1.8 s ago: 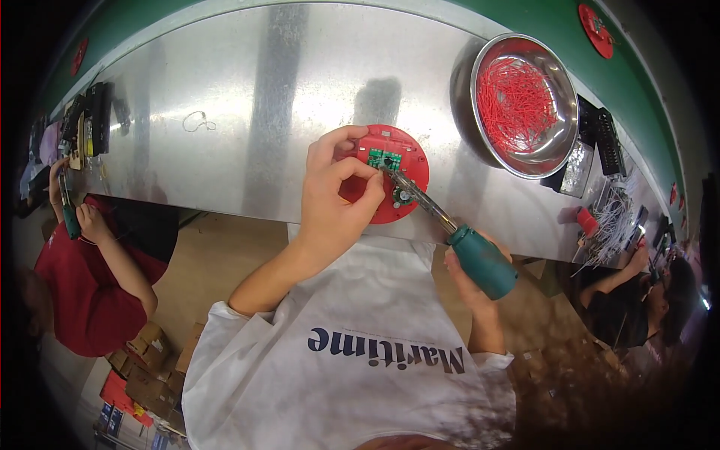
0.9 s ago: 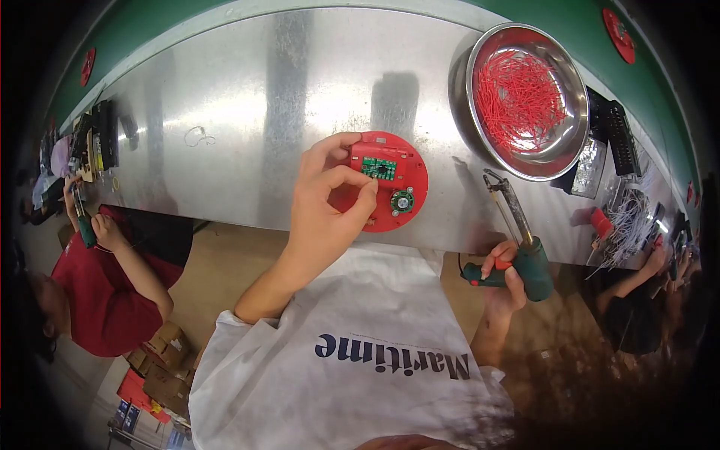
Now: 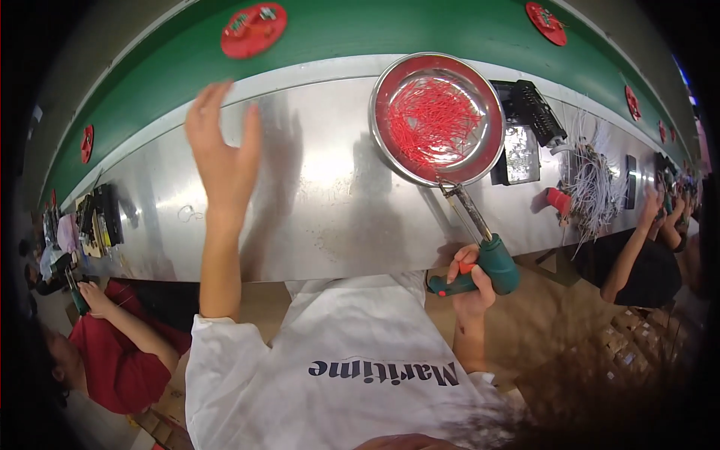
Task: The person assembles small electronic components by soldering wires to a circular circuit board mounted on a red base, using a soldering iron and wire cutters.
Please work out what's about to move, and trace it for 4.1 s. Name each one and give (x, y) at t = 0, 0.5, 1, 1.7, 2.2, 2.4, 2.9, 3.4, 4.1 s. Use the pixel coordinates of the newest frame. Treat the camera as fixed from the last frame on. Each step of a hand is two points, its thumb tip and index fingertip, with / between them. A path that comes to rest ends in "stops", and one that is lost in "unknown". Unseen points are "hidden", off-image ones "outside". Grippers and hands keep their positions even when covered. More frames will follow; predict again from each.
teal soldering gun: (495, 263) (501, 261) (503, 260) (460, 242) (454, 232) (472, 223) (482, 237) (477, 232) (464, 246)
red round base with circuit board: (87, 144) (87, 144) (87, 144) (87, 144) (87, 144) (87, 144) (105, 123) (151, 83) (295, 216)
short red wire: hidden hidden (421, 115) (378, 249) hidden hidden hidden hidden hidden
left hand: (258, 108)/(242, 86) (431, 132)/(426, 123) (425, 116)/(419, 110) (376, 255)/(379, 248) (378, 271)/(377, 262) (320, 224)/(319, 217) (139, 103)/(123, 113) (166, 88)/(149, 67) (309, 208)/(313, 162)
right hand: (476, 270)/(467, 258) (486, 266)/(474, 255) (487, 265)/(476, 256) (419, 253)/(426, 233) (402, 250)/(418, 222) (423, 244)/(439, 220) (434, 253)/(452, 234) (431, 250)/(449, 227) (416, 262)/(431, 236)

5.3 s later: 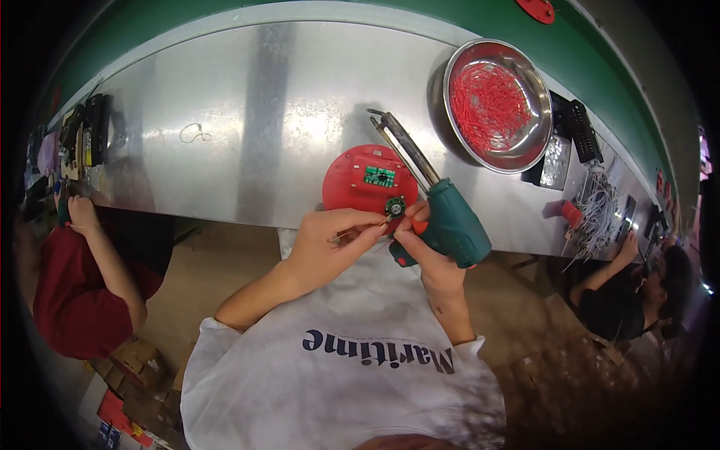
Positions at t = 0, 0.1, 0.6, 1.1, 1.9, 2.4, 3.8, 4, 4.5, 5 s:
teal soldering gun: (452, 222) (450, 218) (451, 212) (456, 210) (454, 206) (476, 246) (486, 263) (504, 264) (518, 259) (519, 261)
red round base with circuit board: (370, 188) (370, 188) (370, 188) (370, 188) (370, 188) (373, 188) (376, 185) (376, 184) (382, 180) (403, 175)
short red wire: (377, 227) (382, 228) (385, 231) (389, 227) (389, 222) (363, 206) hidden hidden (365, 199) (370, 205)
left hand: (376, 230)/(382, 219) (378, 234)/(384, 221) (379, 239)/(385, 230) (384, 236)/(389, 226) (384, 228)/(389, 218) (371, 199)/(371, 194) (372, 195)/(373, 193) (372, 196)/(373, 194) (370, 196)/(370, 194) (354, 194)/(363, 158)
right hand: (400, 234)/(415, 212) (398, 229)/(412, 208) (396, 225)/(411, 204) (401, 223)/(415, 209) (402, 218)/(413, 201) (439, 252)/(443, 236) (449, 272)/(453, 258) (478, 278)/(472, 258) (501, 266)/(494, 250) (503, 268)/(497, 252)

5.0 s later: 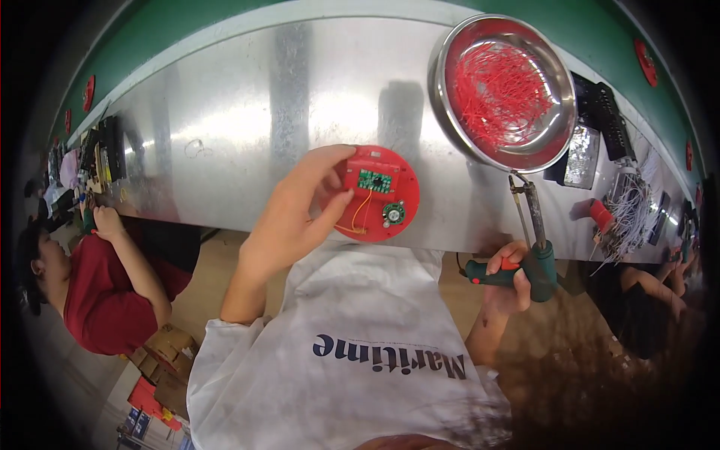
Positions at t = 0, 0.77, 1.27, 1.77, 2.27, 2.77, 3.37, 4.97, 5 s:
teal soldering gun: (538, 268) (539, 265) (538, 263) (539, 261) (538, 260) (506, 256) (477, 230) (516, 240) (517, 241)
red round base with circuit board: (372, 193) outside stops
red round base with circuit board: (89, 93) (89, 93) (89, 93) (89, 93) (89, 93) (89, 93) (89, 93) outside outside
short red wire: hidden hidden hidden hidden (490, 98) (436, 243) (412, 238) (450, 243) (452, 245)
left hand: (349, 202)/(355, 164) (477, 122)/(478, 107) (501, 94)/(498, 85) (502, 102)/(496, 93) (491, 105)/(486, 94) (432, 244)/(428, 238) (408, 247)/(400, 243) outside outside
right hand: (519, 275)/(514, 256) (523, 267)/(514, 252) (521, 267)/(514, 251) (522, 266)/(514, 250) (522, 262)/(515, 247) (464, 257)/(474, 239) (418, 243)/(440, 218) (464, 239)/(490, 220) (465, 240)/(491, 220)

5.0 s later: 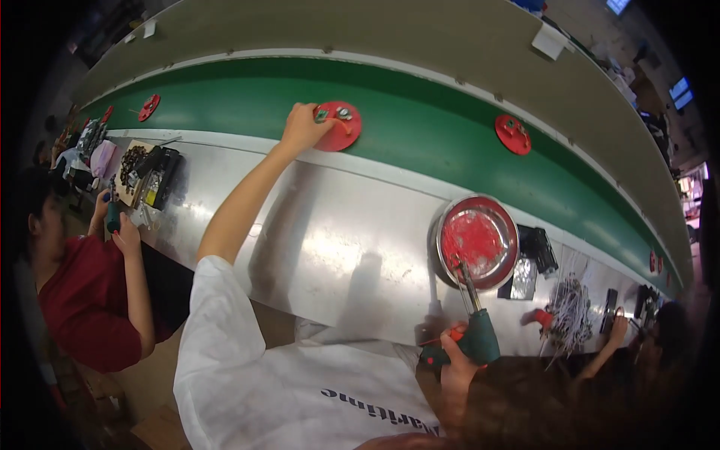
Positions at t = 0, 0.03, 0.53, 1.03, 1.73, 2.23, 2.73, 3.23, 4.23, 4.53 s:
teal soldering gun: (479, 336) (480, 337) (454, 334) (436, 323) (432, 316) (435, 312) (434, 311) (457, 347) (450, 365) (454, 365)
red round base with circuit board: (334, 126) (346, 130) (378, 299) stops
short red wire: (431, 341) (432, 342) (403, 342) (388, 333) (381, 330) (386, 328) (387, 322) (371, 313) hidden hidden
left hand: (338, 124)/(320, 107) (347, 126)/(332, 107) (360, 304)/(387, 276) (375, 316)/(375, 311) (384, 339)/(387, 329) (382, 330)/(386, 323) (382, 327)/(387, 318) (375, 310)/(377, 306) stops
right hand: (441, 338)/(460, 324) (442, 339)/(461, 325) (413, 344)/(429, 330) (396, 334)/(410, 317) (394, 325)/(406, 309) (399, 324)/(409, 310) (397, 321)/(406, 308) (423, 352)/(428, 341) (426, 363)/(433, 358) (430, 367)/(436, 356)

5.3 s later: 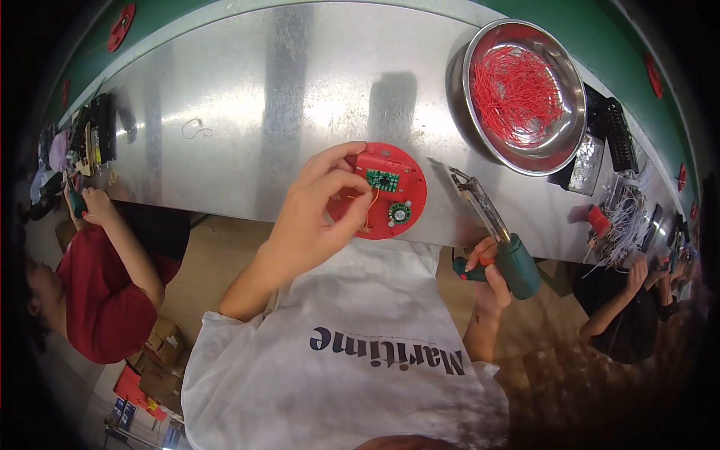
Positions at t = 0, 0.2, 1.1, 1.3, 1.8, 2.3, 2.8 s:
red round base with circuit board: (378, 190) (376, 192) outside stops
red round base with circuit board: (120, 27) (120, 27) outside outside outside (400, 169) (400, 169)
left hand: (361, 206)/(362, 187) (359, 194)/(372, 155) outside outside outside (476, 113)/(473, 100) (473, 86)/(467, 82)
right hand: (488, 272)/(485, 250) (490, 268)/(485, 251) (491, 261)/(487, 246) (491, 261)/(487, 246) (496, 261)/(491, 244) (505, 263)/(497, 245) (505, 262)/(498, 246)

